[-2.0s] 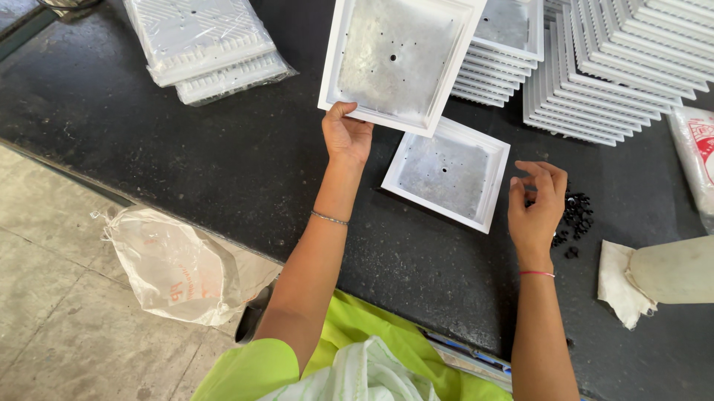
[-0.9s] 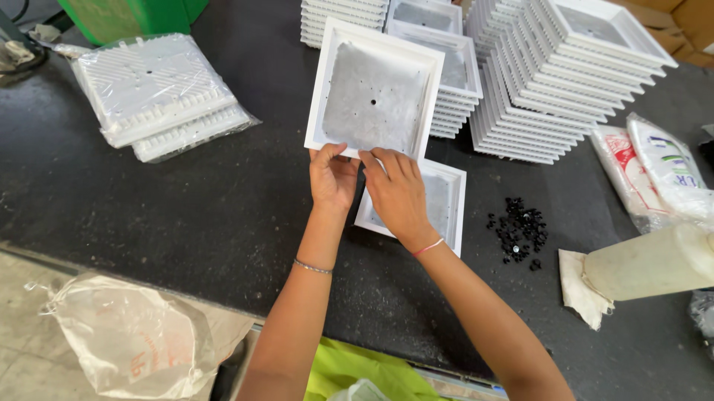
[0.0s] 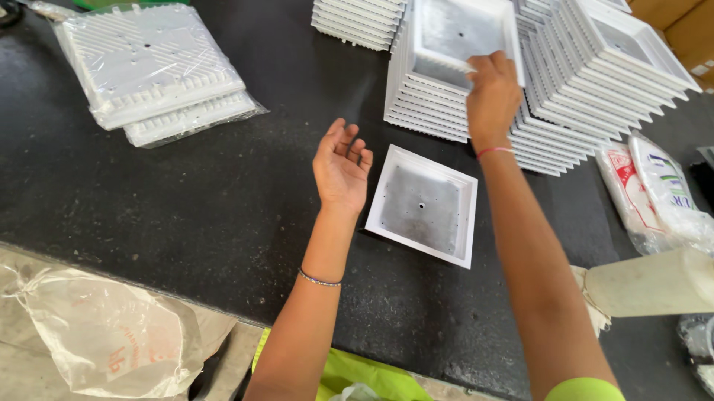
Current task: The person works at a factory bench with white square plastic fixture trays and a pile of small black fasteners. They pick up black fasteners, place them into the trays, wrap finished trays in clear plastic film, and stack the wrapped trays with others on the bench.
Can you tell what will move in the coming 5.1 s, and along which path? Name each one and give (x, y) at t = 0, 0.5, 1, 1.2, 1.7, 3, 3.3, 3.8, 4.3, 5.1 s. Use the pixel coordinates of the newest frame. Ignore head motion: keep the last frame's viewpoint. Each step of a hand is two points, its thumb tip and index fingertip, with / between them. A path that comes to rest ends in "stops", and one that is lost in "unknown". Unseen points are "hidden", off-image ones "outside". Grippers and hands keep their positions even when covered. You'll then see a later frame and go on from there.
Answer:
white square tray with silver interior: (461, 35) (456, 53) (455, 56) (453, 56) (456, 69) stops
white square tray with silver interior: (422, 206) (422, 206) (422, 206) (422, 206) (422, 206) (422, 206) (422, 206) (422, 206) (419, 207) (436, 198)
left hand: (339, 131)/(342, 118) (340, 132)/(345, 123) (344, 132)/(347, 125) (340, 133)/(344, 125) (328, 132)/(332, 125) (344, 174)/(358, 154) (345, 175)/(362, 157) (342, 178)/(356, 158) (356, 168)/(361, 174) (371, 178)/(378, 162)
right hand: (475, 73)/(470, 64) (469, 82)/(467, 75) (461, 90)/(463, 79) (457, 91)/(460, 80) (390, 186)/(384, 163) (471, 214)/(469, 201) (470, 216)/(468, 201) (481, 215)/(482, 199) (458, 216)/(453, 207) (470, 210)/(469, 199)

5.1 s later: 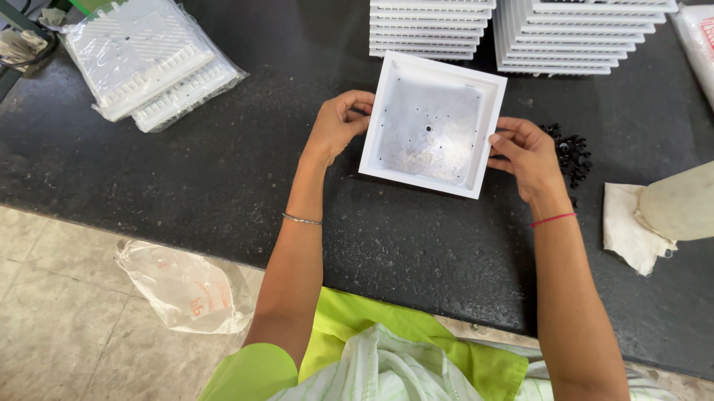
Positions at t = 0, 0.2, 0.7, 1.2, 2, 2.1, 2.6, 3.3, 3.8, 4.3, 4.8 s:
white square tray with silver interior: (430, 128) (430, 127) (432, 129) (435, 128) (442, 123) (441, 120) (473, 102) (430, 143) (424, 151) stops
left hand: (372, 122)/(378, 103) (373, 118)/(378, 102) (379, 117)/(378, 71) (377, 122)/(382, 74) (372, 110)/(380, 98) (371, 107)/(378, 95) (384, 102)/(386, 93) (391, 122)/(384, 116) (381, 125)/(373, 122) (381, 122)/(374, 124) (387, 123)/(376, 123)
right hand: (494, 137)/(493, 125) (495, 136)/(494, 124) (498, 136)/(493, 127) (501, 133)/(497, 122) (515, 125)/(509, 114) (513, 126)/(510, 111) (534, 112)/(537, 98) (489, 145)/(482, 143) (622, 113)/(655, 59) (596, 131)/(595, 119) (564, 144)/(570, 135)

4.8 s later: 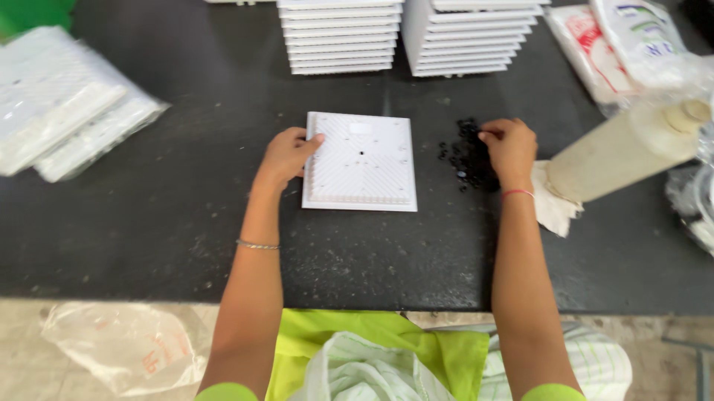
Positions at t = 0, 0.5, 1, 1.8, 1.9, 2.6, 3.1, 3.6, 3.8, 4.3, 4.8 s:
left hand: (323, 137)/(313, 138) (326, 135)/(314, 137) (327, 136)/(316, 139) (324, 137)/(310, 137) (324, 137)/(313, 139) (326, 137)/(316, 138) (335, 135)/(319, 138) stops
right hand: (482, 135)/(486, 127) (483, 135)/(486, 131) (484, 139)/(484, 132) (438, 153)/(432, 149) (438, 150)/(432, 146) (438, 158)/(435, 146) (374, 154)/(369, 142) (380, 153)/(372, 144) (379, 154)/(372, 143) (384, 155)/(371, 148) (398, 164)/(372, 158)

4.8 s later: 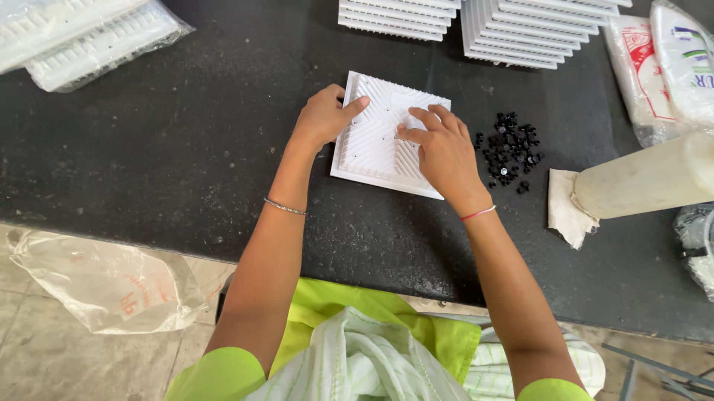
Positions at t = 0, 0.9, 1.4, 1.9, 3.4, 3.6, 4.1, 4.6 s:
white square tray with silver interior: (393, 133) (395, 128) (408, 117) (406, 71) outside outside stops
small black fastener: (403, 126) (398, 125) (405, 121) (396, 97) hidden hidden hidden hidden
left hand: (367, 101)/(345, 100) (356, 90)/(347, 93) (354, 86)/(362, 64) (334, 32)/outside (275, 28)/(276, 11) (271, 27)/(272, 13) (317, 54)/(305, 39) (343, 66)/(329, 54)
right hand: (427, 146)/(402, 133) (465, 118)/(475, 102) (467, 141)/(455, 123) (451, 128)/(452, 108) outside outside (449, 102)/(451, 93) (459, 112)/(460, 108)

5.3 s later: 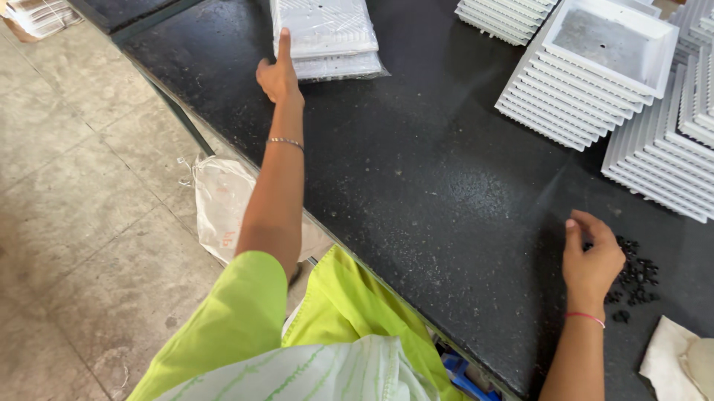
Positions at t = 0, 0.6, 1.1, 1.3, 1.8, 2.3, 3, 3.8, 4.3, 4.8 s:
plastic-wrapped pack of white trays: (324, 22) (329, 16) (442, 101) (492, 144) (504, 165) (508, 171) (518, 173) (523, 178) (522, 177) (541, 196)
left hand: (290, 14)/(273, 49) outside (389, 73)/(409, 68) (443, 104)/(466, 102) (452, 108)/(474, 115) (441, 105)/(458, 110) (444, 111)/(479, 105) (472, 123)/(479, 123) (459, 124)/(465, 123) (481, 159)/(475, 151)
right hand: (573, 222)/(578, 218) (576, 222)/(580, 216) (547, 211)/(537, 199) (583, 212)/(549, 188) (542, 212)/(548, 194) (546, 219)/(549, 201) (558, 222)/(562, 205) (568, 221)/(580, 201) (562, 218)/(554, 201) (622, 224)/(593, 205)

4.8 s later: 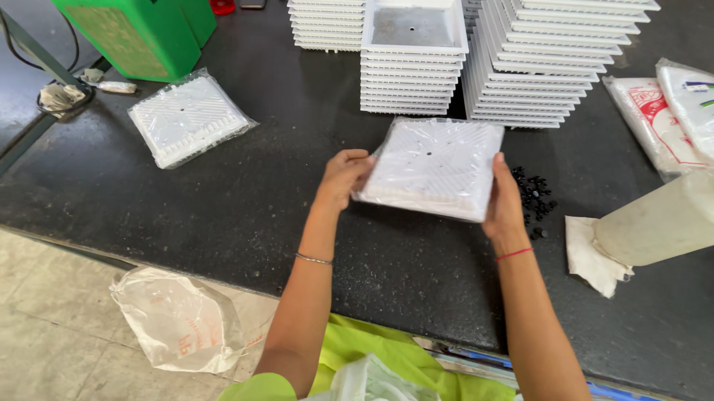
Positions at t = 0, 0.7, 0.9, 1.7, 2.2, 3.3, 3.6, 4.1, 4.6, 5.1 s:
plastic-wrapped pack of white trays: (431, 165) (408, 170) (407, 172) (419, 167) (408, 169) (414, 190) (371, 177) (347, 179) (363, 176) (386, 179)
left hand: (373, 156)/(368, 151) (382, 163)/(371, 164) (381, 164)/(376, 164) (426, 182)/(436, 160) (439, 185)/(443, 154) (437, 162)/(445, 142) (364, 142)/(370, 123) (328, 152)/(327, 121) (345, 149)/(351, 142) (380, 147)/(383, 142)
right hand: (500, 158)/(475, 153) (464, 171)/(467, 139) (461, 172)/(464, 139) (454, 171)/(462, 139) (458, 167)/(457, 155) (448, 160)/(461, 137) (375, 141)/(385, 117) (354, 154)/(344, 137) (376, 150)/(372, 136) (403, 146)/(398, 135)

